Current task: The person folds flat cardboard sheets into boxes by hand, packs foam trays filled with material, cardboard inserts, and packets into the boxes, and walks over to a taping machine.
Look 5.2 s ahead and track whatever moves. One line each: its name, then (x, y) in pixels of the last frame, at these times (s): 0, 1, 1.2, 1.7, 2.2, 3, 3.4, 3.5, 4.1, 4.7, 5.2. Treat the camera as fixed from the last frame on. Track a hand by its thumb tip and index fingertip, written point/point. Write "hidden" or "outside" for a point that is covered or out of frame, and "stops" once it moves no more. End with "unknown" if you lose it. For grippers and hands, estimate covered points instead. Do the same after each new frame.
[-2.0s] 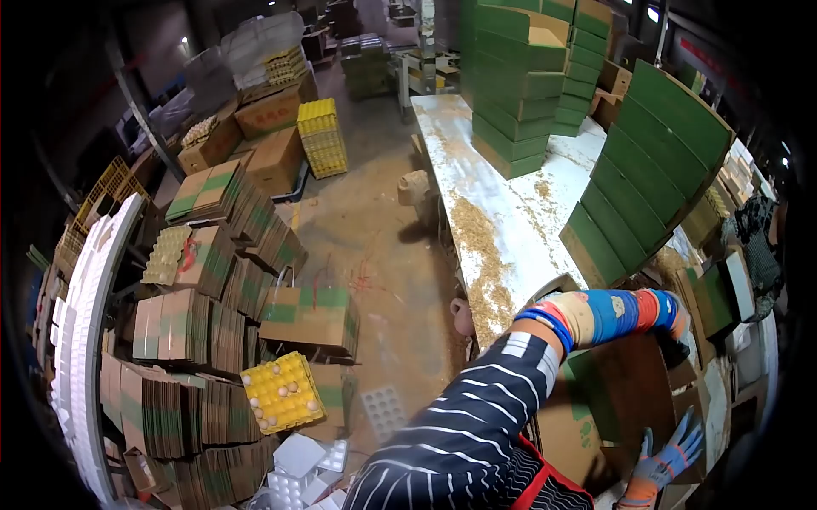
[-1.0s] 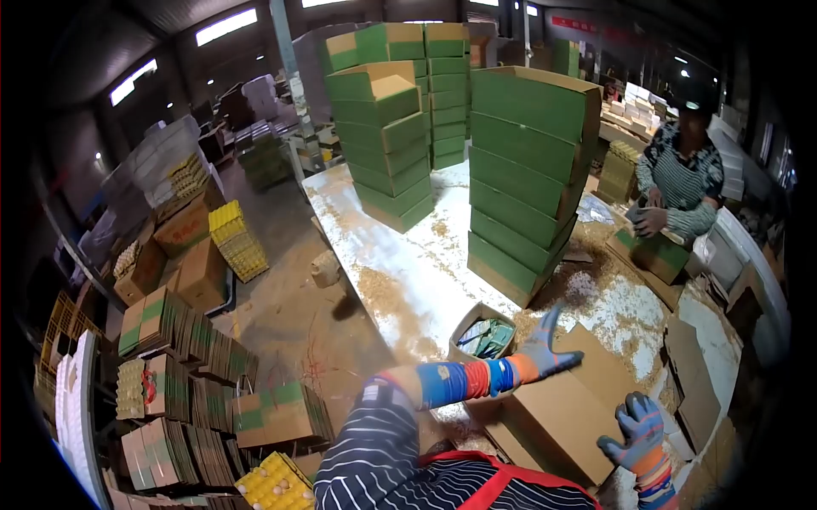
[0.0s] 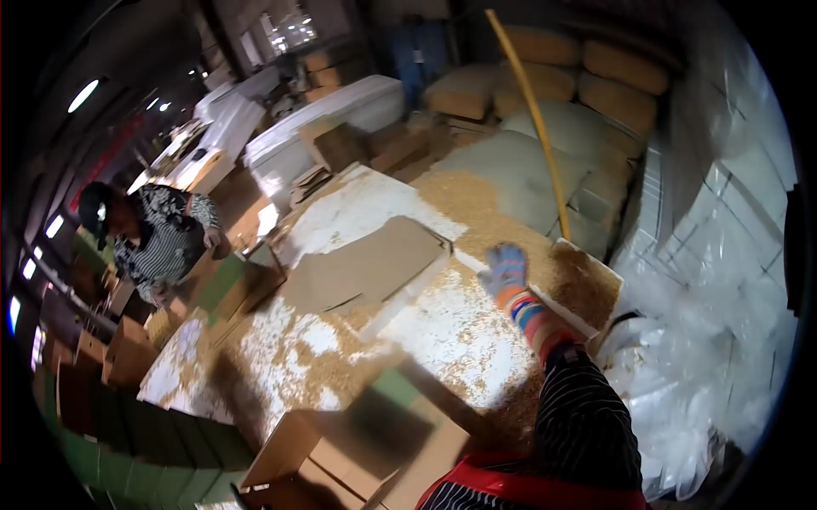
green and brown cardboard box: (325, 462) (325, 472) (326, 473) (325, 474) (339, 499) (329, 475) stops
white foam tray filled with husks: (555, 280) (464, 369) (467, 366) (454, 343) (281, 481) (351, 460) (344, 471) stops
brown cardboard insert sheet: (351, 274) (351, 274) (351, 274) (351, 274) (351, 274) (351, 274) (351, 274) (351, 274) (350, 330) (345, 334) (322, 352)
small printed packet: hidden hidden hidden hidden hidden hidden hidden hidden outside (308, 475) (326, 485)
left hand: (261, 494)/(233, 479) (266, 489)/(241, 465) (266, 488)/(237, 461) (268, 485)/(241, 462) (258, 472)/(255, 461) (269, 509)/(253, 504) outside outside outside (284, 476)/(281, 470) outside
right hand: (483, 277)/(494, 255) (495, 347)/(497, 335) (463, 340)/(475, 318) (453, 321)/(451, 297) (259, 459)/(253, 437) (360, 451)/(364, 440) (339, 363)/(330, 345) (373, 330)/(369, 299) (348, 331)/(337, 287) (387, 359)/(343, 354) (322, 365)/(306, 349)

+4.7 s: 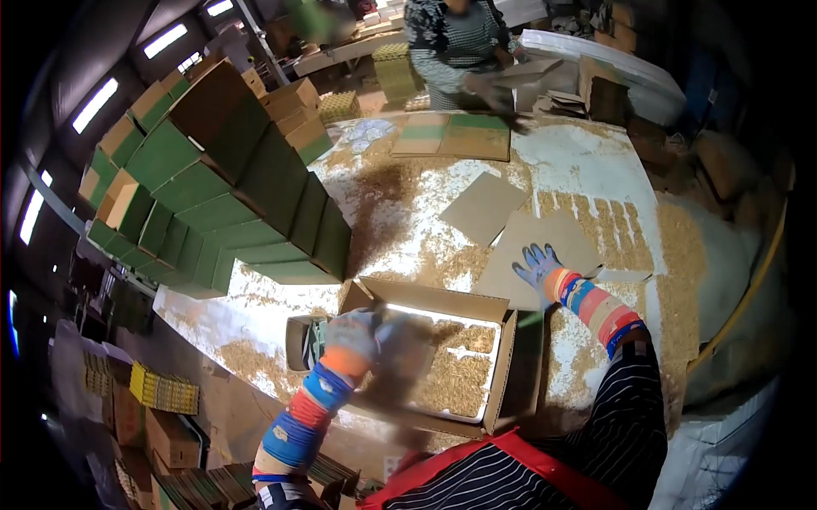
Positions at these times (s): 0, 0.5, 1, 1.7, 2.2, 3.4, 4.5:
green and brown cardboard box: (428, 357) (428, 357) (428, 357) (428, 357) (428, 357) (428, 357) (387, 233)
brown cardboard insert sheet: (536, 255) (512, 256) (493, 241) (414, 209) (384, 195) (407, 378) hidden
small printed packet: (398, 338) (403, 360) (403, 360) (403, 360) (403, 360) hidden hidden
small printed packet: hidden (266, 328) hidden hidden hidden (296, 356) (296, 356)
left hand: (384, 326)/(386, 317) (239, 315)/(261, 329) (360, 325)/(335, 275) (342, 263)/(336, 244) (323, 261)/(321, 247) (362, 394)/(388, 394) (261, 249)/(295, 230)
right hand: (544, 307)/(518, 267) (508, 263)/(506, 238) (521, 218)/(535, 215) (542, 428)/(566, 397) (547, 334)/(550, 316) (429, 416)/(413, 365) (486, 290)/(482, 273)

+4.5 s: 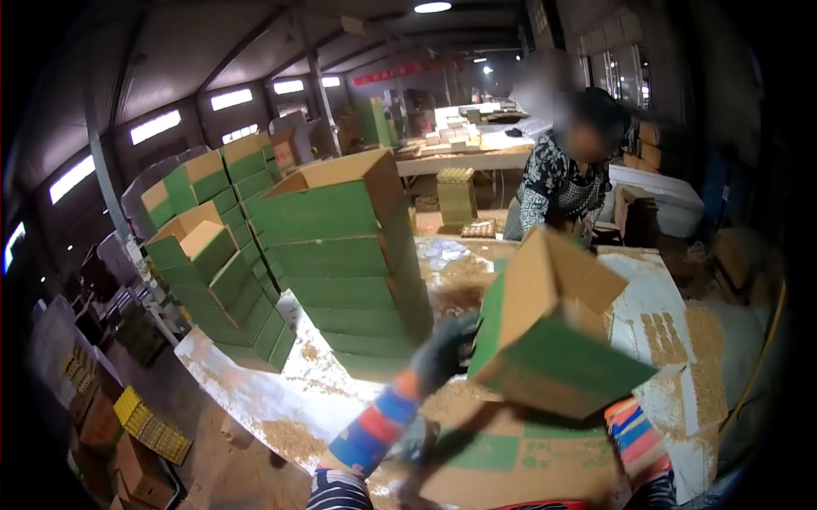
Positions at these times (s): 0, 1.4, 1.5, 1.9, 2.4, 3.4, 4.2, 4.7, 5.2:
green and brown cardboard box: (549, 329) (315, 162) stops
green and brown cardboard box: (517, 456) (517, 456) (517, 456) (551, 451) (572, 425) (536, 455) (561, 423) (562, 430) (550, 439)
white foam tray filled with husks: (702, 395) (702, 395) (702, 395) (702, 395) (702, 395) (702, 395) (702, 395) (642, 456) (686, 388)
left hand: (449, 332)/(474, 322) (287, 259)/(261, 245) (361, 343)/(344, 316) outside/(501, 487) (486, 420)/(499, 409) (492, 434)/(463, 384) (482, 417)/(490, 390) (488, 428)/(490, 400) (482, 427)/(486, 390)
right hand: (599, 372)/(592, 363) (384, 214)/(396, 201) (431, 332)/(430, 314) (511, 504)/(525, 467) (563, 439)/(575, 398) (557, 464)/(557, 424) (666, 407)/(674, 397) (662, 444)/(678, 438) (705, 376)/(702, 363)

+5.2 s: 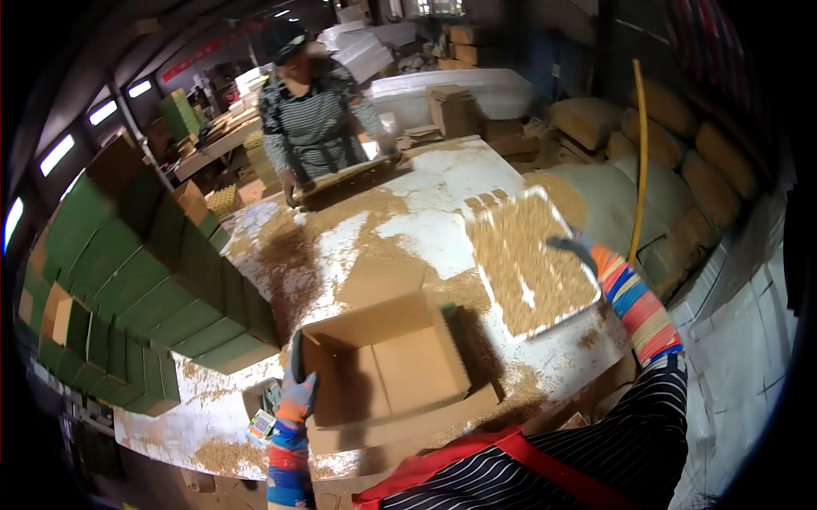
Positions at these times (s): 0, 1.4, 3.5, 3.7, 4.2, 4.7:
green and brown cardboard box: (380, 363) (380, 356) (273, 183) (174, 84) (83, 154) (83, 154)
white foam tray filled with husks: (531, 261) (382, 367) hidden hidden hidden hidden
tall stack of green boxes: (160, 280) (160, 280) (160, 280) (160, 280) (150, 243) (171, 248)
left hand: (313, 374)/(297, 338) (257, 426)/(234, 423) (135, 262)/(127, 242) (62, 263)/(51, 263) (74, 266)/(71, 258) (168, 396)/(157, 392)
right hand: (546, 245)/(541, 231) (368, 272)/(362, 259) (347, 207)/(344, 188) (208, 114)/(215, 90) (188, 157)/(184, 133) (236, 342)/(239, 331)

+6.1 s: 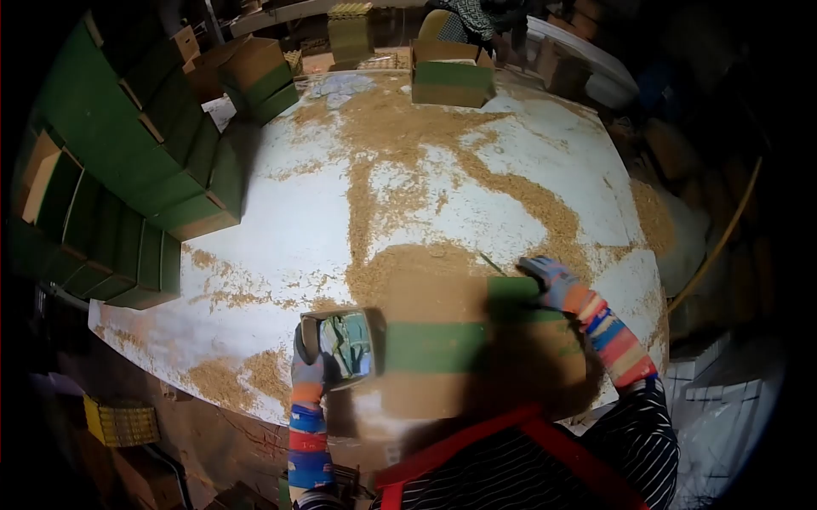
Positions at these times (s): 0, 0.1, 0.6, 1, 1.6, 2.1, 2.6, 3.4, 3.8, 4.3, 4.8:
small cardboard box of packets: (340, 348) (335, 348) (420, 404) (461, 390) (333, 495) outside hidden hidden hidden hidden hidden
flat green and brown carton sheets: (479, 344) (473, 342) (472, 337) (465, 360) (345, 462) outside outside hidden hidden hidden hidden
left hand: (319, 352)/(298, 332) (310, 362)/(291, 347) (374, 432)/(353, 408) (423, 441)/(404, 434) unknown
right hand: (523, 299)/(522, 263) (501, 310)/(494, 291) (503, 312)/(502, 291) (493, 323)/(492, 308) (331, 452)/(325, 434) (253, 505)/(240, 500) (287, 502)/(281, 502) (112, 387)/(117, 380) (78, 348)/(83, 342) (62, 277)/(61, 265) (64, 275)/(61, 267)

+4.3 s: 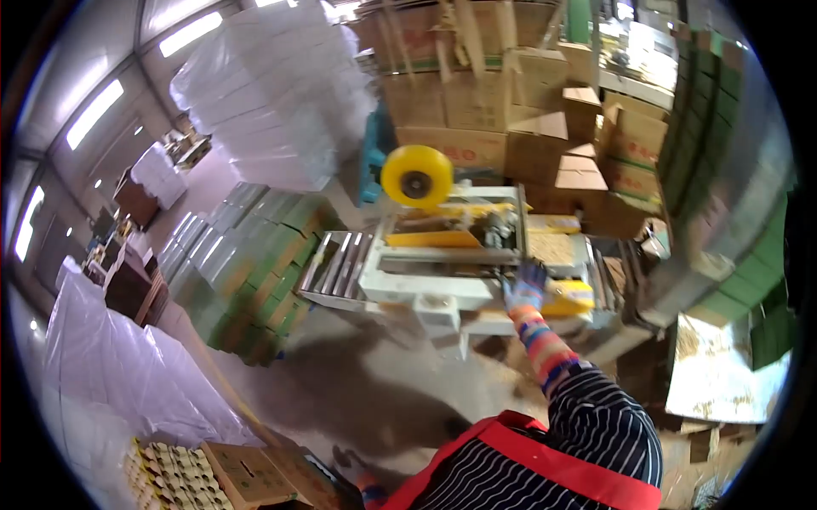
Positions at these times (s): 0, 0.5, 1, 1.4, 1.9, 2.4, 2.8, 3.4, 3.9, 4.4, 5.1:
taping machine with yellow tape roll: (453, 255) (453, 255) (453, 255) (453, 255) (456, 265) (462, 267) (464, 267) (458, 276) (462, 269) (463, 267) (466, 260)
left hand: (346, 450)/(334, 446) (379, 370)/(372, 362) (316, 329)/(318, 325) (257, 267)/(255, 253) (280, 256)/(279, 248) (319, 231)/(322, 230) (359, 246)/(366, 249) (355, 215)/(363, 217) (430, 210)/(447, 190) (426, 206)/(445, 190) (419, 209)/(444, 197)
right hand: (504, 282)/(526, 258) (524, 282)/(528, 262) (534, 281)/(555, 281) (360, 263)/(380, 252) (372, 262)/(381, 260) (395, 262)/(399, 274) (393, 267)/(397, 274) (397, 269)/(399, 280) (394, 269)/(393, 275) (394, 267)/(390, 275) (395, 254)/(394, 259)

